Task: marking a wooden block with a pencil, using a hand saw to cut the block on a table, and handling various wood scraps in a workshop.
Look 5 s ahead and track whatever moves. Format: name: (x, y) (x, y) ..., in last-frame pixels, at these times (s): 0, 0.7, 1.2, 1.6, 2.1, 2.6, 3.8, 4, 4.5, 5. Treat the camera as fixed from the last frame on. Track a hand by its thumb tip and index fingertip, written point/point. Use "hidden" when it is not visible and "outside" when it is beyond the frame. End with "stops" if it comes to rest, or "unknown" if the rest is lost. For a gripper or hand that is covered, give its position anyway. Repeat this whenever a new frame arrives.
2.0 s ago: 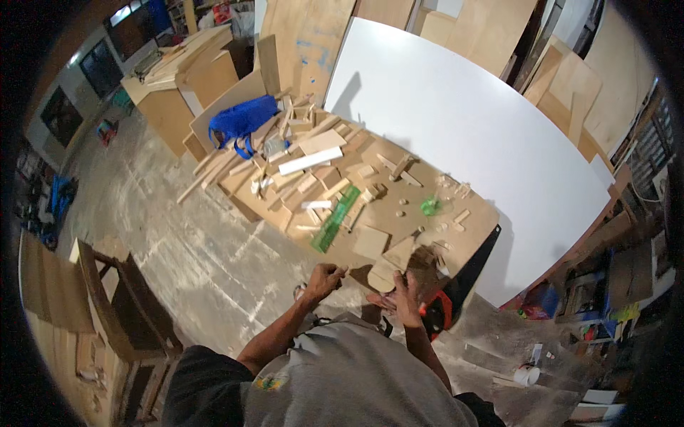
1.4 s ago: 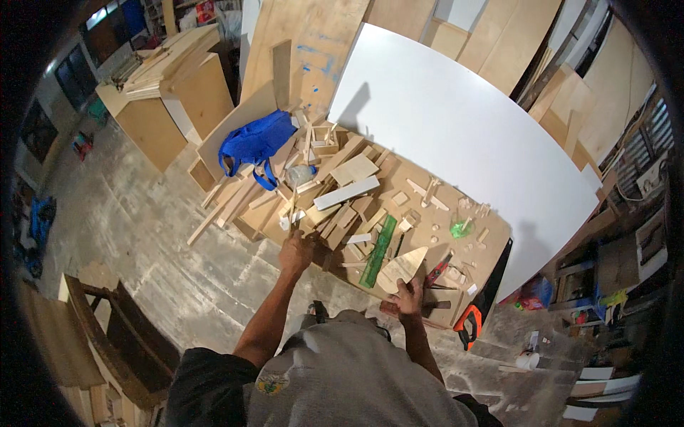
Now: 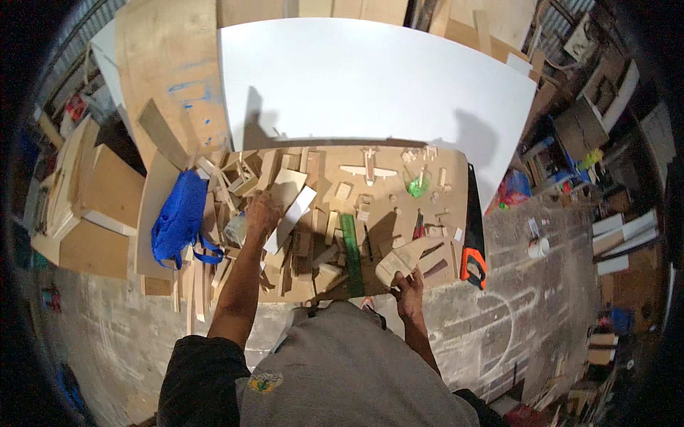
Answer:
tapered wooden block: (400, 263) (373, 240) (352, 245) (349, 253) (327, 257) (331, 245) (338, 255) (336, 254) (338, 243) (331, 244)
thin rectangular plywood piece: (286, 189) (277, 194) (264, 210) (252, 223) (280, 210) (306, 213) (316, 217) (320, 215) (312, 211) (317, 207)
left hand: (282, 206)/(272, 190) (274, 213)/(262, 206) (265, 236)/(261, 229) (253, 241)/(249, 235) (285, 236)/(279, 221) (297, 237)/(297, 222) (319, 192)/(319, 198) (319, 192)/(320, 199) (316, 231)/(316, 220) (323, 230)/(316, 215)
right hand: (398, 273)/(403, 266) (376, 258)/(388, 235) (360, 260)/(364, 237) (358, 265)/(357, 246) (340, 262)/(337, 241) (342, 249)/(342, 234) (346, 255)/(343, 241) (346, 254)/(343, 241) (347, 244)/(346, 231) (344, 255)/(346, 227)

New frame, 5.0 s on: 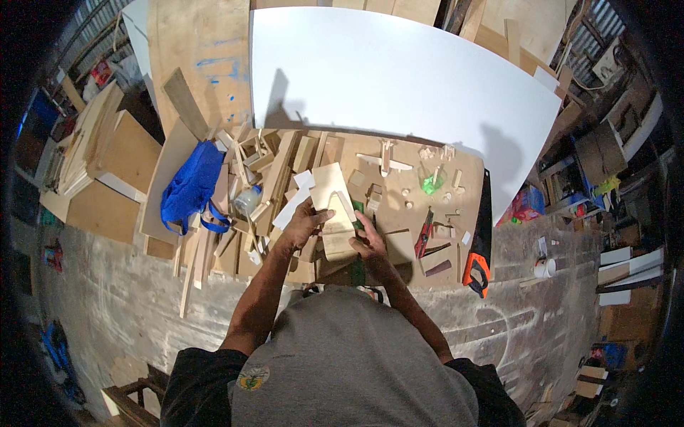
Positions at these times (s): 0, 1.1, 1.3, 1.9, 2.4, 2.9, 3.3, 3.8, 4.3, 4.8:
tapered wooden block: (339, 228) (347, 228) (345, 228) (345, 225) (354, 225) (357, 234) (373, 251) (437, 260) (457, 263) (479, 265)
thin rectangular plywood piece: (330, 189) (348, 195) (346, 193) (345, 191) (326, 195) (292, 193) stops
hand saw with orange handle: (481, 237) (481, 237) (481, 237) (481, 237) (481, 237) (481, 237) (481, 237) (483, 237) (480, 237) (532, 267)
left hand: (333, 213)/(328, 198) (342, 224)/(344, 208) (339, 221)/(341, 206) (340, 216)/(341, 201) (316, 203)/(316, 199) (276, 201)/(273, 194) (373, 243)/(376, 232) (435, 254)/(437, 240) (458, 254)/(458, 242) (481, 256)/(489, 252)
right hand: (350, 240)/(357, 214) (354, 225)/(350, 217) (354, 227)/(349, 216) (344, 232)/(362, 204) (361, 234)/(363, 222) (360, 242)/(365, 238) (373, 259)/(380, 252) (460, 291)/(469, 274) (460, 279)/(467, 266) (526, 297)/(526, 294)

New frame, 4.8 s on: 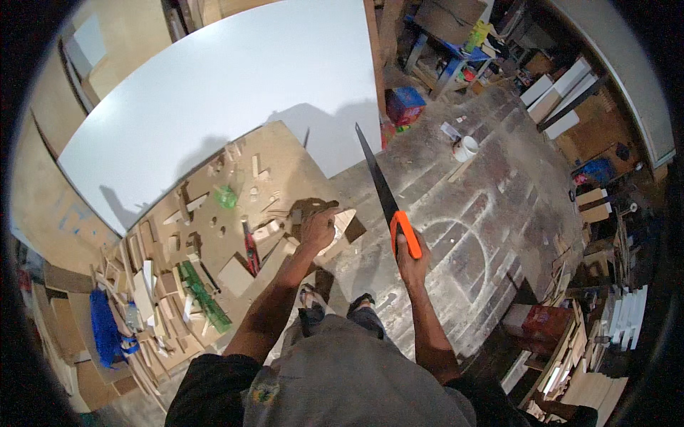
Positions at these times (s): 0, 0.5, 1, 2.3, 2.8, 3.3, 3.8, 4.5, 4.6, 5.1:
tapered wooden block: (335, 228) (334, 219) (336, 220) (327, 219) stops
hand saw with orange handle: (386, 197) (395, 226) (386, 232) (392, 228) (384, 231) (385, 241) stops
left hand: (329, 219)/(337, 208) (340, 218)/(335, 207) (344, 220)/(326, 207) (326, 233)/(308, 212) (339, 212)/(321, 202) (342, 210)/(321, 200) (344, 208)/(320, 200) (341, 210)/(321, 198) (334, 213)/(316, 201) (341, 212)/(320, 202)
right hand: (402, 235)/(406, 227) (415, 268)/(414, 259) (401, 277)/(402, 263) (414, 275)/(410, 269) (406, 274)/(403, 263) (400, 285)/(401, 266) (406, 287)/(404, 269) (409, 291)/(407, 274) stops

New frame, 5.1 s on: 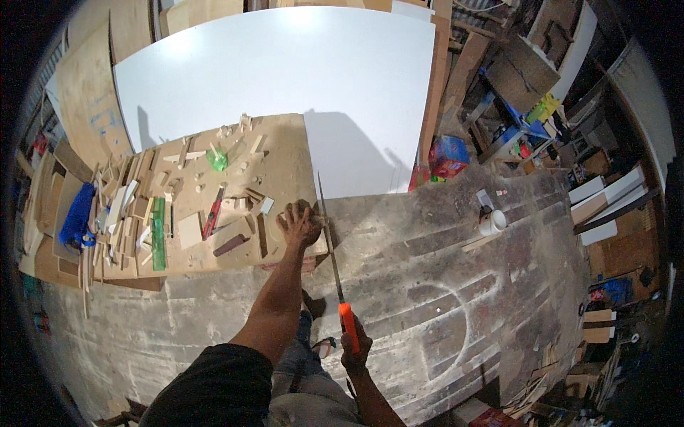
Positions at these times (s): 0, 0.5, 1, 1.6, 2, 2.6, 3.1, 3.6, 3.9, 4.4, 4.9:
hand saw with orange handle: (335, 270) (336, 276) (337, 279) (334, 270) (336, 273) (331, 245) (332, 255) (336, 275) stops
right hand: (343, 334)/(352, 315) (344, 339)/(352, 322) (345, 344)/(354, 325) (345, 334)/(353, 315) (345, 333)/(352, 316) (337, 309)/(347, 293) (339, 317)/(348, 300) (342, 340)/(351, 322) (343, 339)/(353, 321) (339, 336)/(359, 317) (338, 342)/(355, 323)

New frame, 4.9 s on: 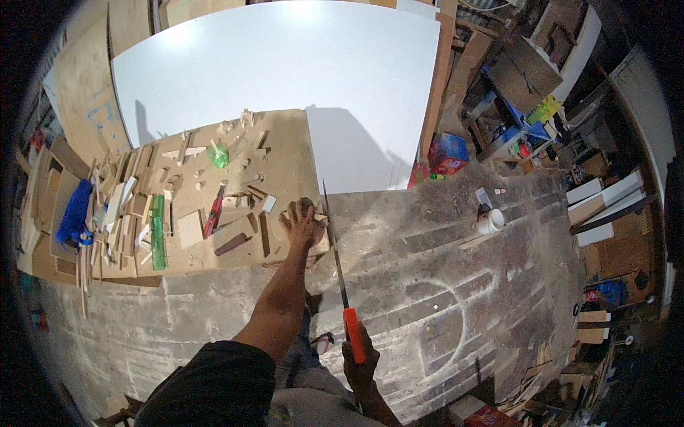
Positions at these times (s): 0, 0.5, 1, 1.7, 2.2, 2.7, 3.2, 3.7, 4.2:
hand saw with orange handle: (340, 274) (337, 271) (340, 269) (335, 240) (333, 231) (327, 200) (329, 216) (325, 202) (327, 199)
right hand: (342, 342)/(357, 323) (342, 339)/(356, 320) (343, 329)/(359, 310) (337, 295)/(351, 274) (337, 270)/(348, 251) (333, 229)/(341, 217) (338, 233)/(343, 220) (333, 214)/(336, 202) (332, 210)/(341, 205)

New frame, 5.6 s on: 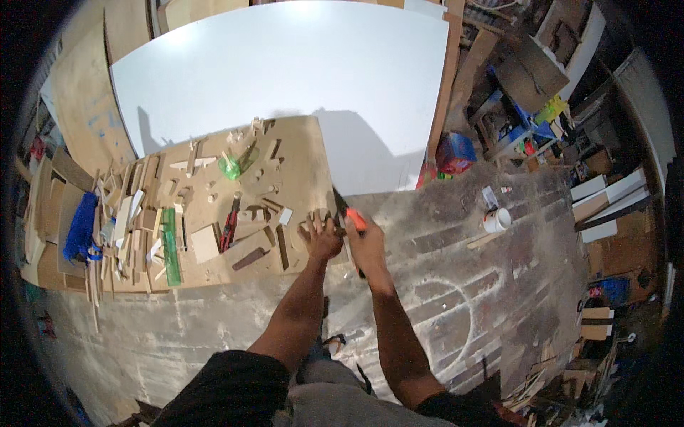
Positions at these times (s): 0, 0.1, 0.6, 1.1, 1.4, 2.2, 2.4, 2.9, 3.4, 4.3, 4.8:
hand saw with orange handle: (346, 211) (354, 228) (357, 236) (358, 237) (349, 211) (390, 283) (404, 311) (395, 342) (400, 359) (410, 365) (414, 368)
right hand: (354, 218)/(359, 212) (360, 243)/(365, 233) (366, 254)/(372, 241) (365, 258)/(372, 244) (349, 223)/(356, 213) (402, 300)/(405, 287) (408, 326)/(410, 316) (395, 351)/(400, 344) (399, 364)/(402, 358) (382, 390)/(379, 390) (406, 363)/(401, 362)

